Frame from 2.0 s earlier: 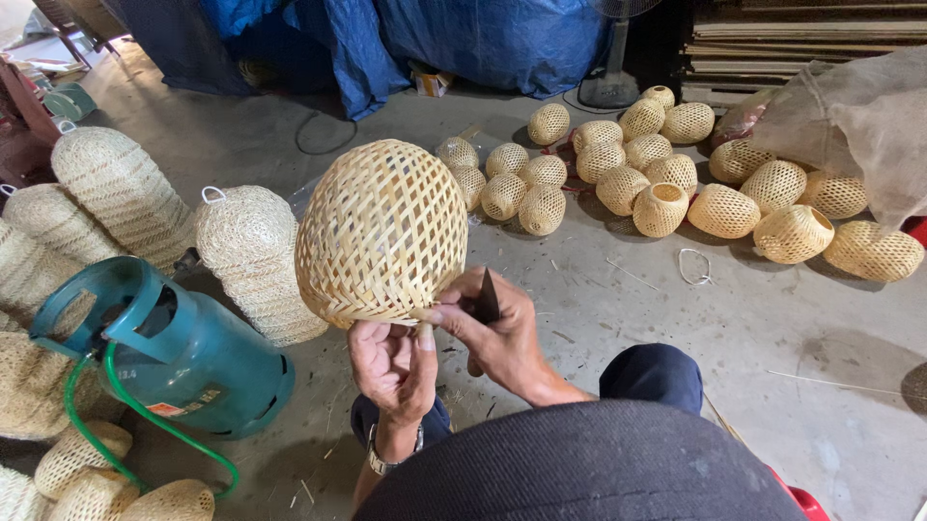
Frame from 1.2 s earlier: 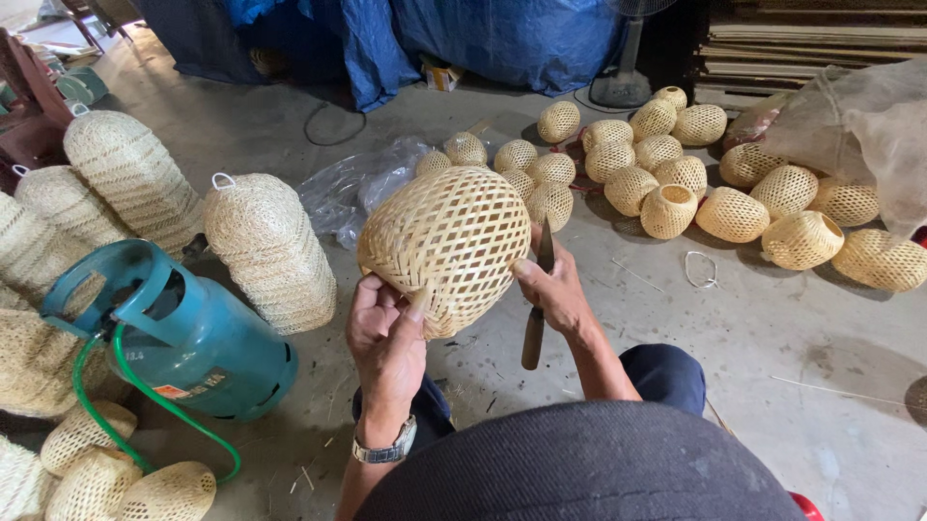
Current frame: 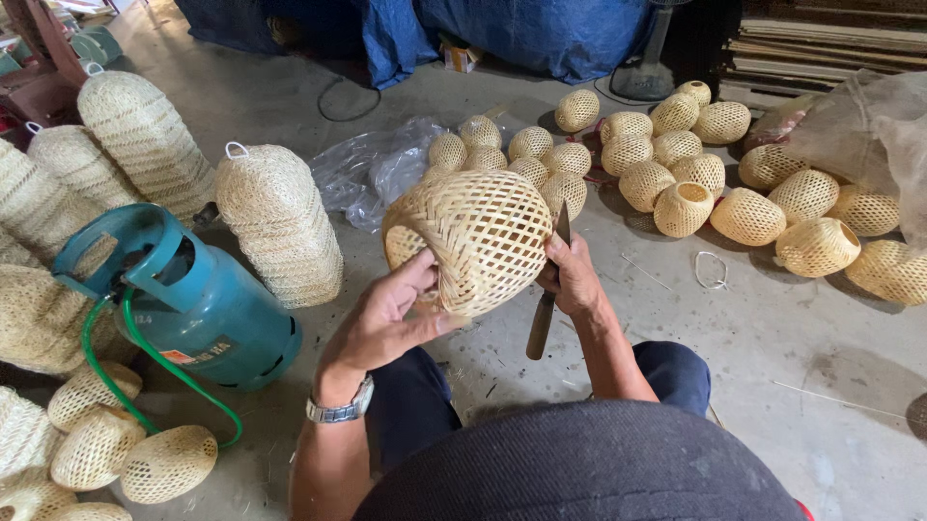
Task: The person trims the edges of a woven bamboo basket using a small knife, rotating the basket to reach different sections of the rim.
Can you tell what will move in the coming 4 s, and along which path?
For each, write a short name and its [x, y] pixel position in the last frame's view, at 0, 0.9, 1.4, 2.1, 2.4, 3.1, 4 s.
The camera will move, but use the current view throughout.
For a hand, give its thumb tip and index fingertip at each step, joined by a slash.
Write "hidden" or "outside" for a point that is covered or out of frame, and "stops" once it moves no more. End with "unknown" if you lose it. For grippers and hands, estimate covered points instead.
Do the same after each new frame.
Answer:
woven bamboo basket: [468, 242] [478, 269] [487, 262] [494, 259] [495, 262] [494, 263] [431, 239]
small knife with wooden handle: [550, 282] [559, 291] [573, 288] [584, 287] [584, 288] [584, 292] [537, 311]
left hand: [450, 324]/[453, 242] [455, 332]/[470, 315] [414, 309]/[440, 283] [428, 317]/[435, 284] [425, 318]/[436, 281] [426, 332]/[439, 301] [448, 318]/[432, 280]
right hand: [551, 243]/[536, 240] [560, 261]/[539, 239] [556, 287]/[558, 235] [564, 303]/[571, 235] [564, 304]/[571, 237] [562, 300]/[566, 229] [485, 323]/[482, 286]

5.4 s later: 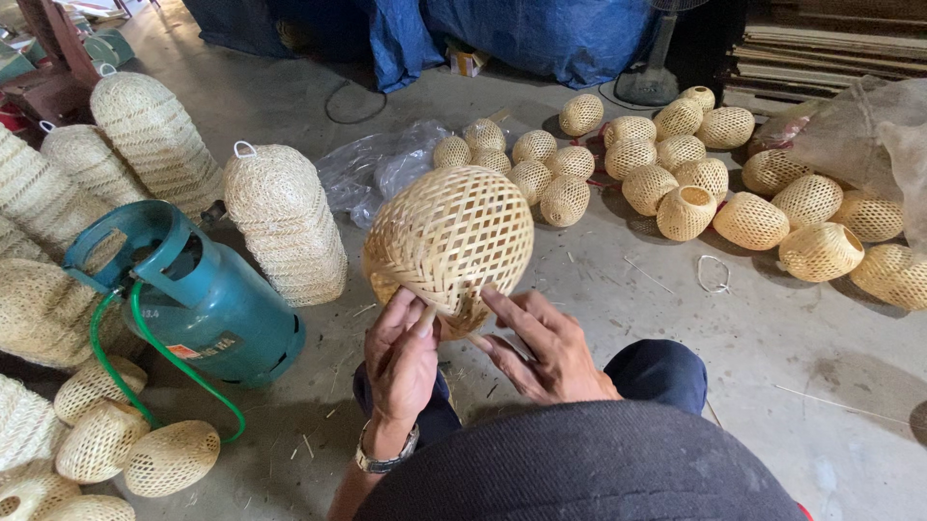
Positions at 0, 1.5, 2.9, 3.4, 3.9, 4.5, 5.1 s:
woven bamboo basket: [449, 249] [420, 251] [472, 263] [479, 253] [433, 234] [428, 241] [471, 261]
small knife with wooden handle: [533, 347] [512, 299] [578, 292] [577, 289] [541, 327] [542, 329] [586, 285]
left hand: [423, 325]/[429, 280] [427, 294]/[432, 282] [418, 292]/[419, 278] [435, 295]/[440, 265] [458, 308]/[443, 258] [458, 312]/[443, 264] [424, 296]/[432, 271]
right hand: [489, 348]/[487, 292] [473, 318]/[464, 291] [541, 267]/[548, 225] [546, 262]/[556, 221] [500, 334]/[491, 274] [482, 332]/[462, 293] [561, 231]/[549, 238]

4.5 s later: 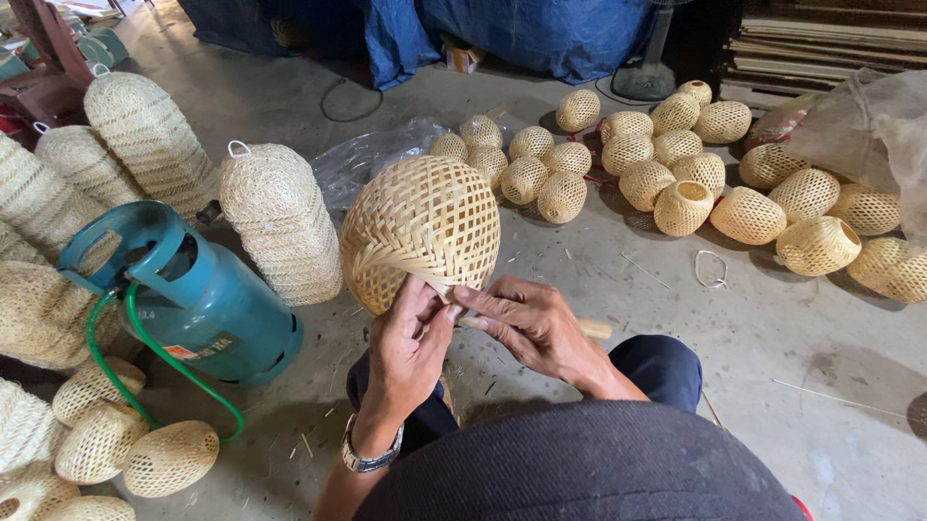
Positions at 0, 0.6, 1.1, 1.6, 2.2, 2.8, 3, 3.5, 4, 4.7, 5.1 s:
woven bamboo basket: [420, 237] [465, 257] [461, 251] [470, 235] [473, 246] [479, 246] [479, 248] [481, 255] [466, 242] [467, 233] [476, 236]
small knife with wooden handle: [536, 326] [582, 280] [558, 288] [563, 278] [562, 285] [569, 288] [570, 288] [579, 285] [572, 300] [524, 325] [528, 330]
left hand: [451, 309]/[436, 260] [417, 293]/[426, 268] [418, 275]/[421, 266] [429, 281]/[430, 256] [441, 287]/[433, 245] [450, 285]/[436, 242] [445, 282]/[437, 243] [448, 298]/[438, 248] [425, 293]/[425, 247] [450, 303]/[427, 259] [454, 302]/[430, 263]
right hand: [476, 329]/[455, 290] [556, 226]/[544, 233] [520, 250]/[527, 222] [529, 254]/[545, 202] [535, 254]/[545, 214] [541, 242]/[549, 216] [542, 239]/[546, 219] [550, 230]/[550, 222] [532, 273]/[541, 269] [493, 314]/[492, 277] [488, 307]/[491, 282]

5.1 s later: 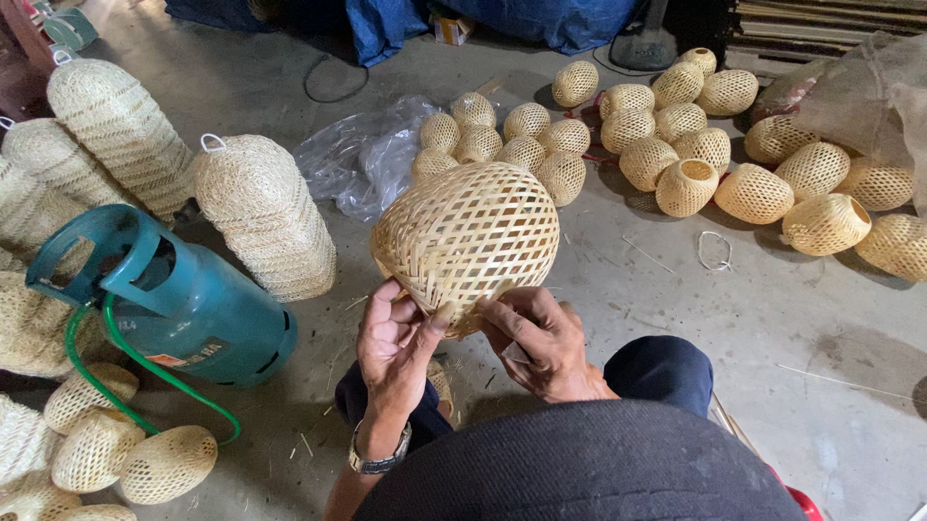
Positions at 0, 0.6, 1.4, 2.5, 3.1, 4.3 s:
woven bamboo basket: [465, 245] [470, 249] [468, 249] [449, 237] stops
small knife with wooden handle: [524, 347] [529, 344] [543, 319] [557, 318] [542, 318] [534, 317]
left hand: [444, 318]/[417, 274] [442, 319]/[418, 270] [446, 319]/[425, 267] [442, 328]/[415, 272] [439, 324]/[411, 267] [424, 323]/[400, 264]
right hand: [481, 321]/[483, 297] [490, 311]/[493, 293] [488, 315]/[488, 292] [499, 324]/[494, 290] [486, 321]/[482, 292] [471, 337]/[474, 283]

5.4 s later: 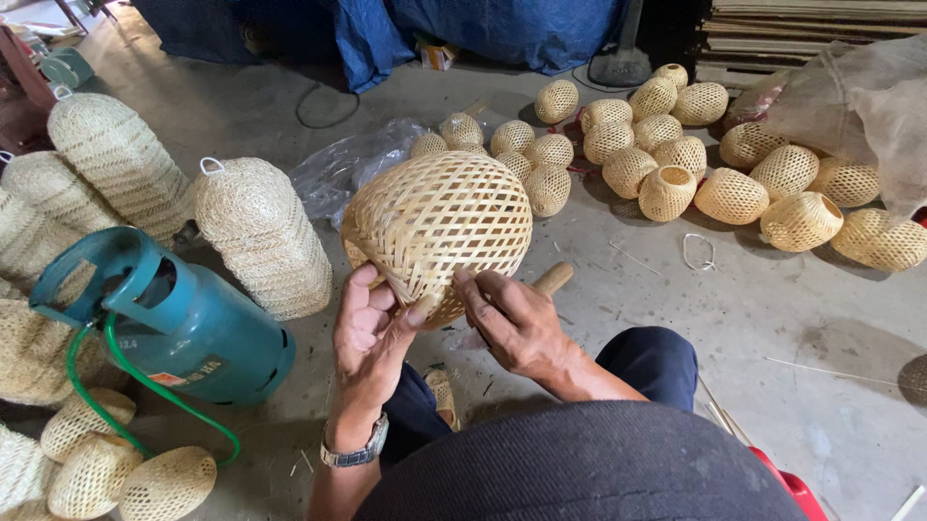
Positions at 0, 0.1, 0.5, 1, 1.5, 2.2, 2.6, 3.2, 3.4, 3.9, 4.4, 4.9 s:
woven bamboo basket: [437, 236] [440, 235] [441, 232] [442, 236] [423, 230] [418, 233] [416, 232] [428, 234] [436, 243] [446, 245] [443, 247] [436, 268]
small knife with wooden handle: [516, 307] [517, 306] [519, 306] [515, 310] [519, 307] [511, 312] [500, 322] [499, 317] [544, 294] [545, 302] [539, 305] [538, 307]
left hand: [424, 307]/[398, 257] [422, 305]/[398, 255] [413, 304]/[390, 256] [406, 307]/[386, 260] [412, 308]/[389, 259] [405, 309]/[379, 259] [409, 307]/[380, 261] [414, 304]/[389, 260] [378, 295]/[377, 254] [406, 310]/[397, 274] [418, 323]/[399, 284] [416, 349]/[401, 296]
right hand: [463, 303]/[457, 275] [466, 305]/[459, 276] [464, 309]/[449, 281] [462, 316]/[443, 289] [462, 321]/[457, 275] [454, 316]/[442, 285] [457, 317]/[444, 281] [454, 318]/[457, 290] [521, 261]/[527, 235] [527, 268]/[523, 219] [527, 275]/[517, 227] [521, 283]/[517, 231]

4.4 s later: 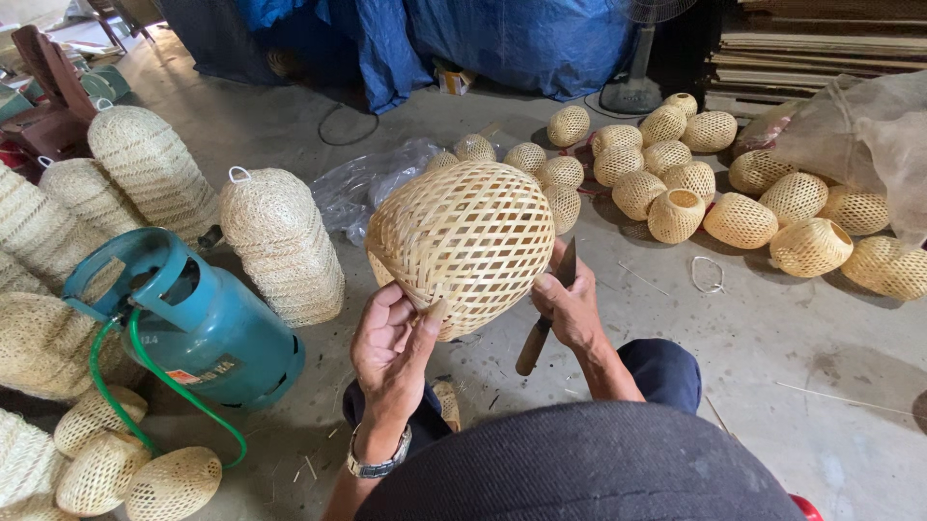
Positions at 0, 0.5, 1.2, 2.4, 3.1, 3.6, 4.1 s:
woven bamboo basket: [461, 247] [453, 267] [453, 267] [453, 252] [444, 248] stops
small knife with wooden handle: [550, 307] [549, 309] [549, 311] [528, 335] [521, 346] stops
left hand: [436, 316]/[418, 280] [433, 340]/[420, 291] [437, 337]/[411, 282] [440, 330]/[425, 299] [441, 341]/[420, 310] [440, 344]/[419, 314] [434, 336]/[413, 308]
right hand: [539, 276]/[530, 233] [534, 285]/[530, 237] [534, 287]/[528, 240] [476, 346]/[483, 309] [464, 354]/[480, 315] [462, 359]/[475, 321] [459, 352]/[472, 316]

